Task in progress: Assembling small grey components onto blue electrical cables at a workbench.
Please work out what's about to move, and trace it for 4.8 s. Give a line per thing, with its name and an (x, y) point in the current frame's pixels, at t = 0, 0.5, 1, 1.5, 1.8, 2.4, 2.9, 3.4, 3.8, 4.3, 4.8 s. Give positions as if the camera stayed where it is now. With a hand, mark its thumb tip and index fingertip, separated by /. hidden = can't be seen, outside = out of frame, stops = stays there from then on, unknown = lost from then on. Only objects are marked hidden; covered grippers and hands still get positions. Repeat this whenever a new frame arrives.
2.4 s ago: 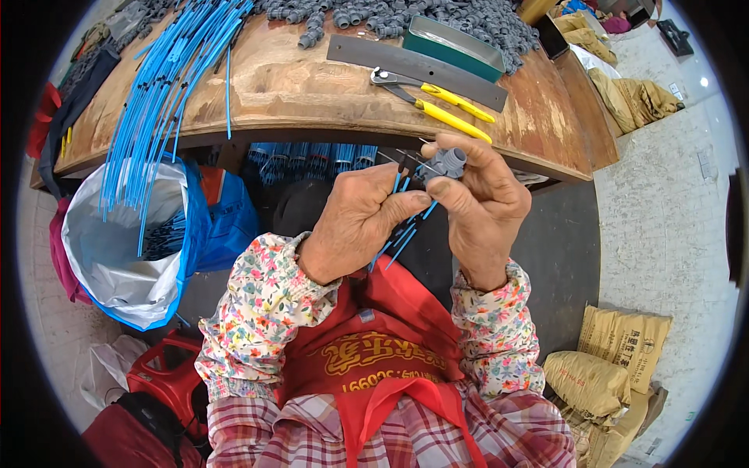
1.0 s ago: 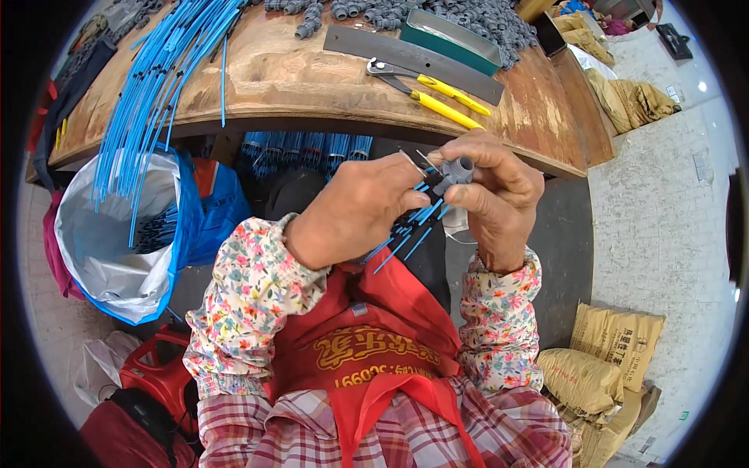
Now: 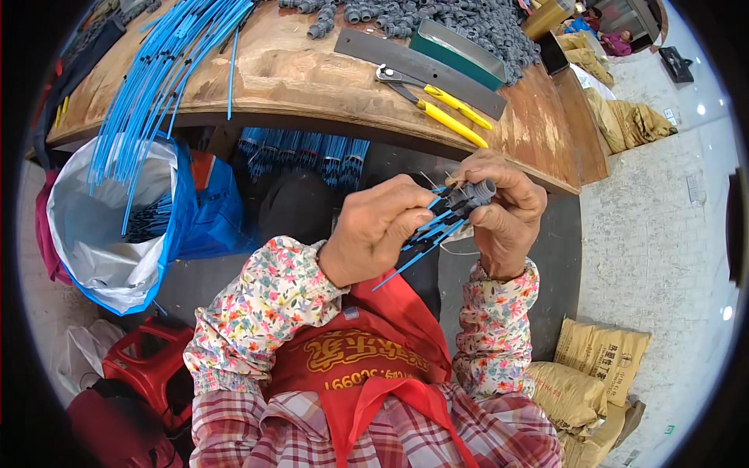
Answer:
bundle of blue ribs with grey hub: (440, 220) (455, 214) (461, 204) (456, 207) (427, 181) (328, 146) (271, 181) (239, 184) (249, 188) (283, 214) (309, 182)
left hand: (433, 220)/(434, 205) (433, 208)/(430, 202) (444, 201)/(440, 197) (430, 207)/(426, 204) (408, 171)/(405, 162) (337, 151)/(324, 128) (244, 124)/(263, 130) (202, 139)/(235, 145) (238, 168)/(252, 153) (260, 177)/(277, 149) (305, 160)/(312, 137)
right hand: (469, 224)/(468, 171) (509, 217)/(491, 160) (518, 199)/(494, 151) (506, 203)/(483, 157) (459, 159)/(458, 130) (307, 149)/(348, 117) (285, 187)/(317, 116) (269, 216)/(246, 180) (287, 224)/(260, 186) (285, 189)/(293, 183) (325, 162)/(336, 157)

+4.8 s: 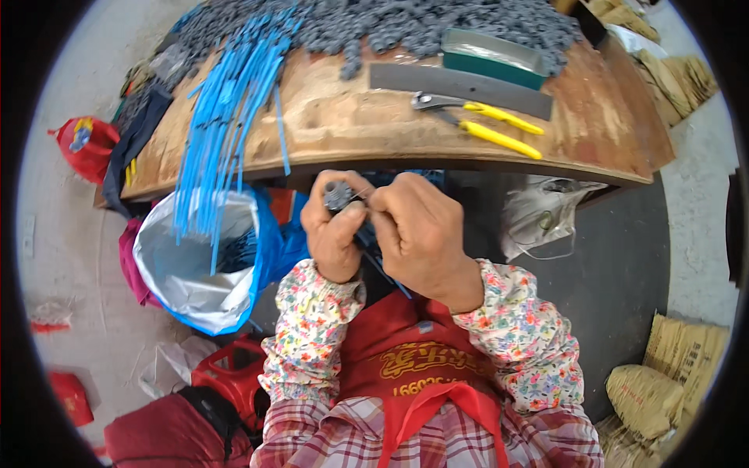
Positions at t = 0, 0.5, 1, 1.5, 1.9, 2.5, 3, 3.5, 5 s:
bundle of blue ribs with grey hub: (363, 225) (380, 223) (369, 228) (388, 234) (380, 237) (410, 225) (410, 228) (415, 224) (410, 228)
yellow-handled pliers: (472, 118) (467, 115) (521, 113) (427, 292) (431, 291) (490, 238) (473, 264) (485, 242) (468, 261)
left hand: (354, 207)/(360, 182) (379, 196)/(383, 179) (362, 202)/(388, 190) (394, 219)/(419, 206) (389, 223)/(416, 209) (432, 198)/(449, 191) (430, 204)/(447, 200) (434, 192)/(446, 193) (431, 206)/(442, 204)
right hand: (375, 204)/(384, 198) (496, 141)/(504, 123) (507, 157)/(518, 154) (472, 300)/(414, 312) (468, 283)/(424, 311) (486, 291)/(500, 248) (491, 315)/(485, 281) (485, 279)/(507, 247) (476, 293)/(481, 290)

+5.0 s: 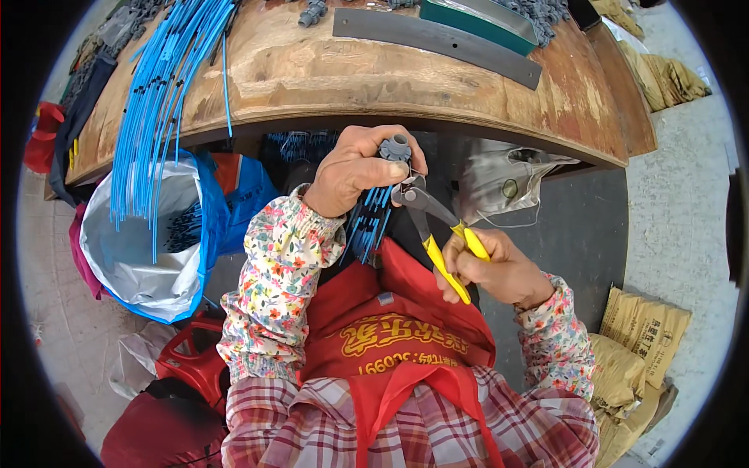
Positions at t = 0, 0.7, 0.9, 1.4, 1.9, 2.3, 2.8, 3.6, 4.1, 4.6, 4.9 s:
bundle of blue ribs with grey hub: (377, 199) (370, 210) (372, 216) (389, 231) (392, 235) (389, 232) (394, 217) (391, 204) (385, 213) (383, 208) (377, 210)
yellow-handled pliers: (442, 236) (424, 252) (446, 265) (439, 301) (441, 303) (453, 293) (459, 266) (454, 246) (449, 271) (444, 264) (439, 269)
left hand: (404, 174)/(412, 171) (402, 182)/(410, 176) (392, 201)/(398, 187) (395, 257)/(403, 237) (407, 263)/(402, 242) (396, 258)/(398, 239) (418, 248)/(414, 220) (417, 231)/(413, 206) (400, 242)/(410, 211) (407, 231)/(409, 204) (392, 239)/(408, 207)
right hand: (451, 271)/(455, 267) (447, 270)/(440, 289) (473, 282)/(446, 302) (480, 307)/(435, 329) (478, 316)/(438, 333) (489, 315)/(463, 323) (458, 310)/(480, 262) (463, 292)/(486, 261) (477, 317)/(467, 293) (456, 312)/(466, 273) (460, 320)/(455, 288)

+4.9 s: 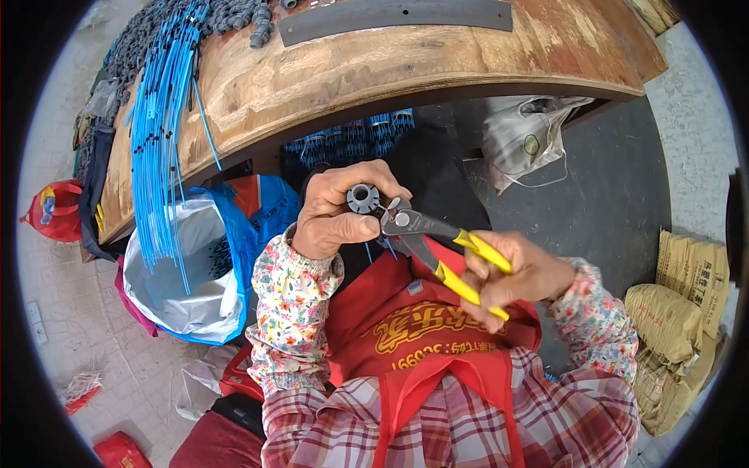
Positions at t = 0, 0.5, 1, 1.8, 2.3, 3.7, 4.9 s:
bundle of blue ribs with grey hub: (364, 204) (359, 207) (364, 199) (360, 215) (363, 226) (375, 215) (364, 216)
yellow-handled pliers: (448, 250) (446, 248) (443, 234) (425, 273) (430, 282) (443, 265) (434, 236)
left hand: (380, 231)/(400, 192) (379, 231)/(396, 193) (381, 230)/(400, 190) (370, 247)/(399, 210) (380, 267)/(405, 222) (399, 246)/(403, 213) (328, 169)/(390, 185)
right hand: (476, 304)/(471, 267) (467, 300)/(473, 251) (469, 283)/(474, 244) (451, 323)/(444, 292) (473, 290)/(451, 313) (465, 301)/(469, 298) (464, 271)/(476, 267)

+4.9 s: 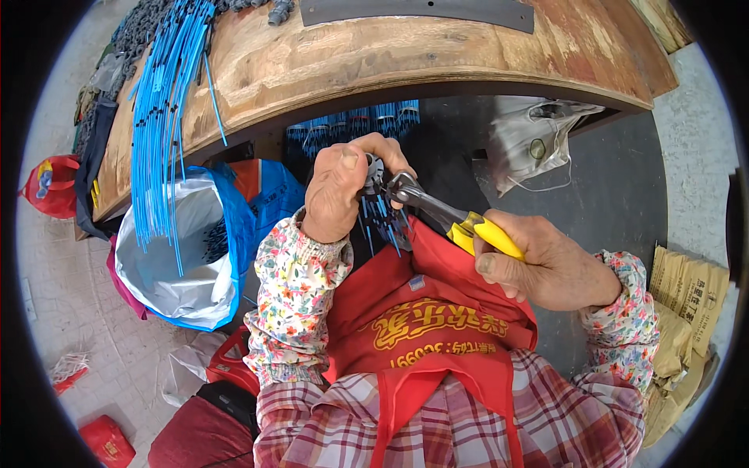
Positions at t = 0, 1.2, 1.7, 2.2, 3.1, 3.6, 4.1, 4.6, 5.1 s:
bundle of blue ribs with grey hub: (376, 201) (394, 200) (363, 208) (363, 208) (363, 209) (196, 210) (379, 238) (569, 242) (435, 197)
yellow-handled pliers: (459, 222) (450, 223) (422, 237) (410, 238) (455, 31) (462, 31) stops
left hand: (345, 147)/(403, 173) (388, 135)/(413, 161) (301, 165)/(375, 164) (315, 156)/(372, 166) (372, 184)/(357, 172) (112, 199)/(102, 179) (176, 172)/(196, 167) (415, 274)/(421, 270) (435, 255)/(409, 208)
right hand: (476, 265)/(486, 262) (449, 268)/(462, 259) (428, 281)/(438, 267) (414, 281)/(426, 256) (485, 53)/(493, 26) (395, 297)/(396, 283) (433, 322)/(463, 192) (487, 254)/(520, 207) (404, 254)/(426, 191)

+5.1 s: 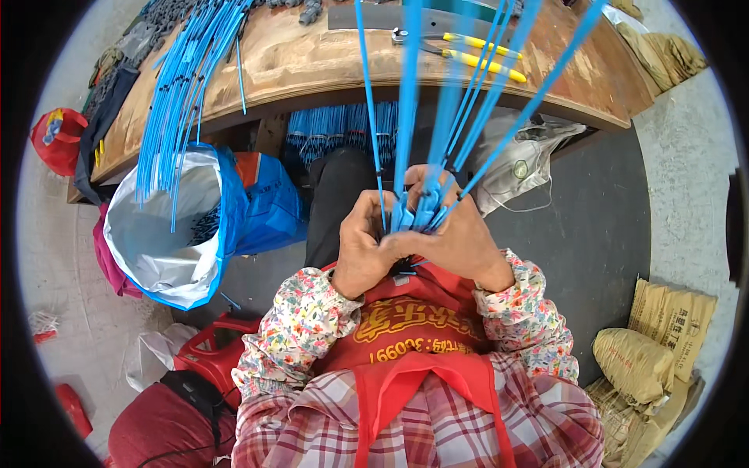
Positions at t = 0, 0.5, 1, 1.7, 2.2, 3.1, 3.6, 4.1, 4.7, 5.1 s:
bundle of blue ribs with grey hub: (424, 187) (382, 192) (312, 237) (330, 233) (346, 232) (370, 197) (361, 191) (346, 192) stops
left hand: (419, 239)/(399, 198) (386, 230)/(393, 216) (315, 227)/(352, 220) (345, 226)/(372, 219) (345, 258)/(360, 244) (382, 211)/(380, 215) (374, 205)/(377, 206) (359, 206)/(364, 205) (363, 197)/(367, 202) (358, 197)/(365, 201)
right hand: (391, 236)/(416, 181) (390, 267)/(395, 176) (393, 261)/(378, 234) (374, 252)/(384, 242) (381, 250)/(392, 238) (403, 240)/(412, 230) (473, 79)/(460, 86) outside/(364, 0) outside outside

